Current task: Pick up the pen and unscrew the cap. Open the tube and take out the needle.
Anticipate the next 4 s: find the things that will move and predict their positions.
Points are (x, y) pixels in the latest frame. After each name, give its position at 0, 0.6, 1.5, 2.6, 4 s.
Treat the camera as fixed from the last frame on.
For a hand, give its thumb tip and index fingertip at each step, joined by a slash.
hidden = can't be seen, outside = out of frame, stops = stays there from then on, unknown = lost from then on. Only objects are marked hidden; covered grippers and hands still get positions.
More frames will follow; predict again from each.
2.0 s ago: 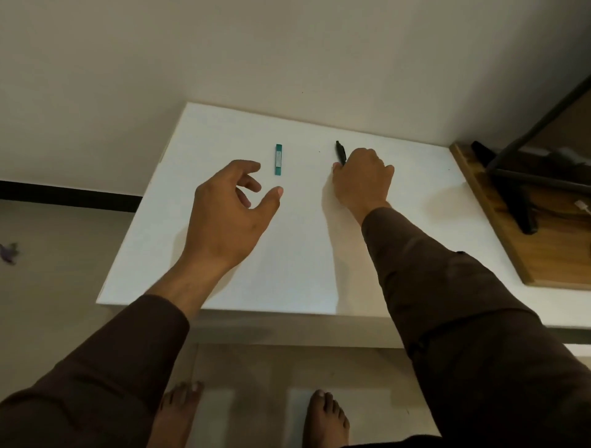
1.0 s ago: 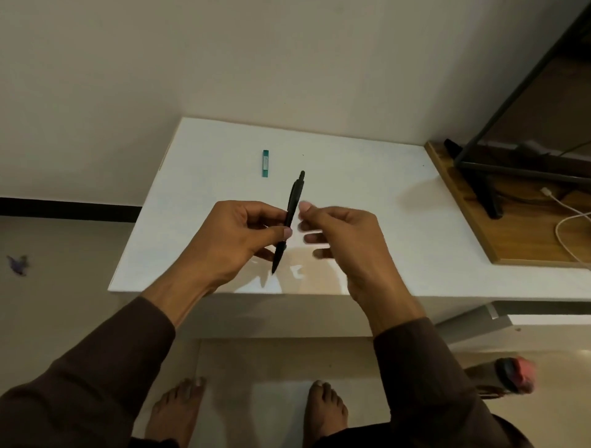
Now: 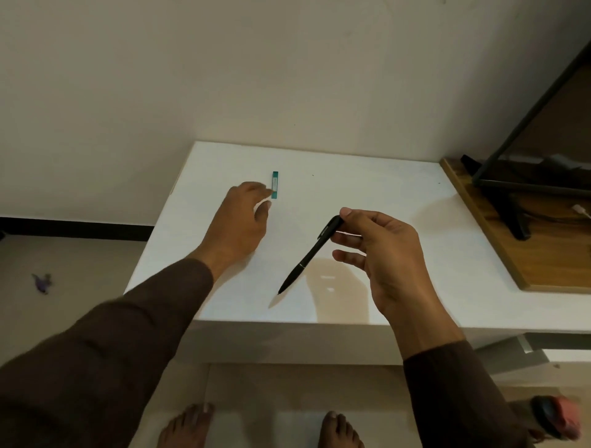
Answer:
black mechanical pencil: (311, 254) (312, 253) (294, 265) (280, 267) (279, 270)
teal lead tube: (274, 185) (278, 215) (272, 240) stops
small teal tube cap: (275, 174) (278, 208) (272, 227) stops
small black pencil cap: (342, 216) (342, 217) (320, 221) hidden (368, 252)
left hand: (264, 203)/(267, 190) (285, 248)/(275, 215) (299, 255)/(306, 250) (287, 260)/(291, 255) (287, 258)/(288, 255)
right hand: (346, 214)/(338, 218) (345, 211)/(338, 216) (325, 216)/(319, 221) (366, 241)/(370, 247) (371, 267)/(370, 271)

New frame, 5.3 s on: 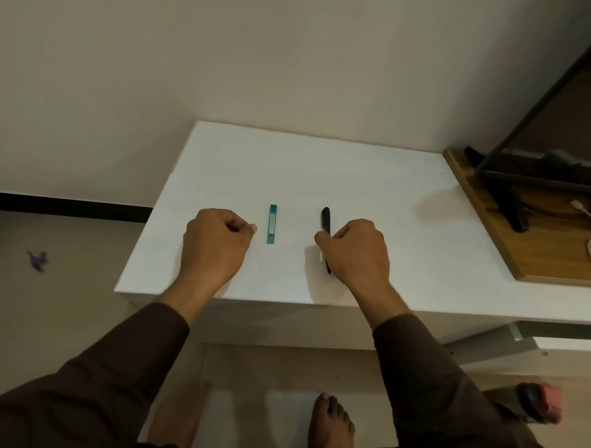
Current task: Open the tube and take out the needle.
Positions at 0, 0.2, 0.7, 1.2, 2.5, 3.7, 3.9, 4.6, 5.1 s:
black mechanical pencil: (327, 238) (322, 257) stops
teal lead tube: (272, 224) (272, 220) (289, 204) (299, 231) (310, 231) (318, 218) (321, 216) (313, 229) (300, 219)
small teal tube cap: (273, 209) (273, 208) (296, 189) (293, 208) hidden hidden hidden (272, 243) (270, 242)
thin pencil lead: hidden hidden hidden hidden hidden hidden hidden (277, 195) (314, 249)
left hand: (252, 221)/(249, 233) (279, 224)/(260, 234) (292, 217)/(278, 222) (286, 196)/(291, 200) (276, 231)/(266, 231) (293, 226)/(302, 225) (286, 215)/(298, 218) (253, 186)/(256, 188) (300, 230)/(305, 230)
right hand: (323, 238)/(335, 254) (325, 235)/(338, 254) (307, 201)/(303, 214) (300, 217)/(292, 216) (314, 216)/(308, 215) (309, 215)/(305, 213) (315, 216)/(311, 210) (317, 223)/(318, 217) (311, 211)/(312, 208)

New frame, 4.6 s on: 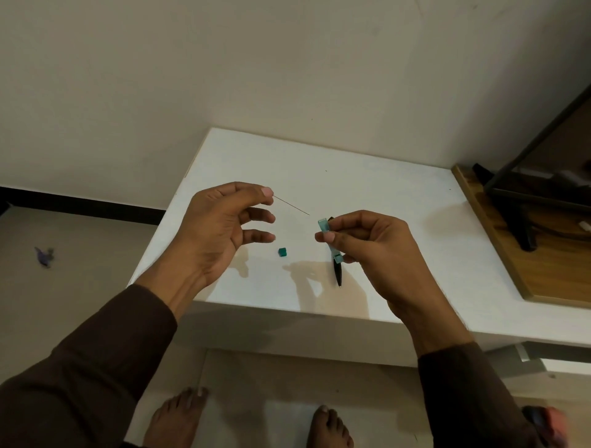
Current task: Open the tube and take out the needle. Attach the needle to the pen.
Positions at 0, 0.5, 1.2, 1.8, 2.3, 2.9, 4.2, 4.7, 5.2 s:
teal lead tube: (330, 240) (316, 230) (257, 214) (297, 233) (303, 231) (303, 228) (279, 245) (292, 246) (292, 246)
small teal tube cap: (283, 251) (281, 250) (279, 249) (316, 202) (315, 213) (318, 216) (270, 230) (273, 228) (276, 226)
thin pencil lead: (290, 204) (325, 259) (269, 238) (301, 269) (305, 271) (303, 263) (253, 243) (269, 250) (342, 214)
left hand: (267, 194)/(270, 197) (312, 240)/(317, 240) (257, 223)/(257, 226) (290, 247)/(293, 253) (292, 249)/(298, 252) (292, 244)/(296, 242) (236, 222)/(240, 230) (256, 224)/(258, 232) (291, 224)/(289, 238)
right hand: (328, 234)/(329, 227) (323, 222)/(324, 218) (281, 245)/(278, 242) (319, 207)/(316, 208) (321, 214)/(318, 209) (323, 216)/(319, 212) (281, 226)/(276, 224) (260, 239)/(263, 235) (342, 222)/(340, 217)

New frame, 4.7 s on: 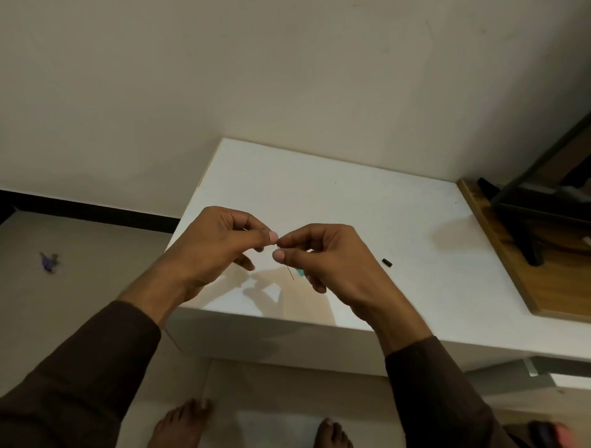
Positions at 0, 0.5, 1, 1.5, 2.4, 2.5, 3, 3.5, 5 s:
black mechanical pencil: (345, 264) (345, 264) (345, 264) (335, 245) (302, 251) (302, 251) (303, 252) (303, 251) (300, 255)
thin pencil lead: (285, 261) (357, 227) (403, 248) (401, 227) (364, 198) (363, 198) (364, 197) (362, 195) hidden
left hand: (272, 235)/(274, 243) (305, 236)/(302, 250) (363, 249)/(345, 263) (344, 238)/(342, 241) (304, 244)/(316, 232) (305, 245)/(317, 233) (305, 247)/(317, 235) (305, 245)/(318, 234) (308, 249)/(317, 243)
right hand: (277, 251)/(279, 247) (358, 235)/(355, 230) (410, 241)/(410, 237) (408, 222)/(418, 211) (375, 192)/(386, 184) (373, 193)/(385, 184) (371, 195)/(384, 185) (360, 199)/(370, 190) (398, 276)/(399, 278)

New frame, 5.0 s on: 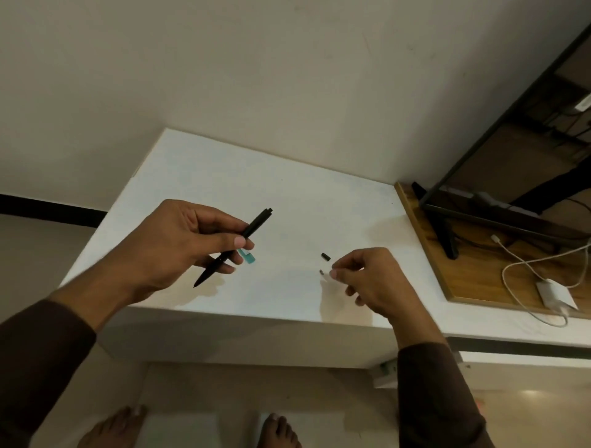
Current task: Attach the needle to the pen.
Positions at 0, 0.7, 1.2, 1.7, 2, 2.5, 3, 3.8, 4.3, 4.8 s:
small black pencil cap: (325, 256) hidden hidden hidden hidden hidden hidden (322, 255) (288, 204) (282, 202)
tiny pencil eraser: (321, 272) (299, 239) (277, 207) (280, 210) (283, 209) (285, 211) (279, 209) (271, 206) stops
left hand: (239, 240)/(251, 235) (236, 238)/(247, 235) (243, 238)/(255, 232) (243, 240)/(255, 235) (244, 239)/(258, 234) (242, 239)/(256, 236) (242, 242)/(255, 237) (237, 235)/(248, 231) (242, 232)/(255, 225) (243, 230)/(258, 222)
right hand: (333, 269)/(334, 270) (313, 240)/(311, 237) (284, 212)/(278, 209) (287, 214)/(278, 213) (286, 214)/(275, 212) (287, 215)/(274, 213) (279, 218)/(272, 218) (329, 256)/(322, 256) (293, 207)/(295, 195) (291, 203)/(285, 197)

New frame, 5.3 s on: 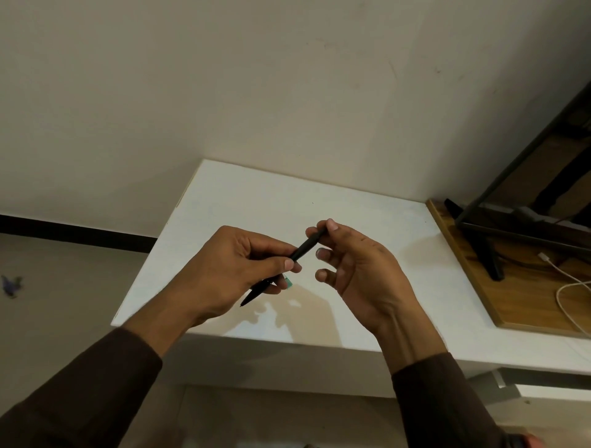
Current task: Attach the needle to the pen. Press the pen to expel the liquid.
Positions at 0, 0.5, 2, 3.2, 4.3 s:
black mechanical pencil: (282, 267) (282, 266) (377, 241) (387, 240) (393, 241)
left hand: (287, 258)/(301, 252) (289, 255)/(303, 248) (270, 248)/(279, 253) (275, 254)/(282, 259) (276, 255)/(283, 260)
right hand: (327, 224)/(313, 228) (323, 227)/(304, 234) (417, 209)/(403, 231) (432, 205)/(415, 232) (439, 207)/(422, 233)

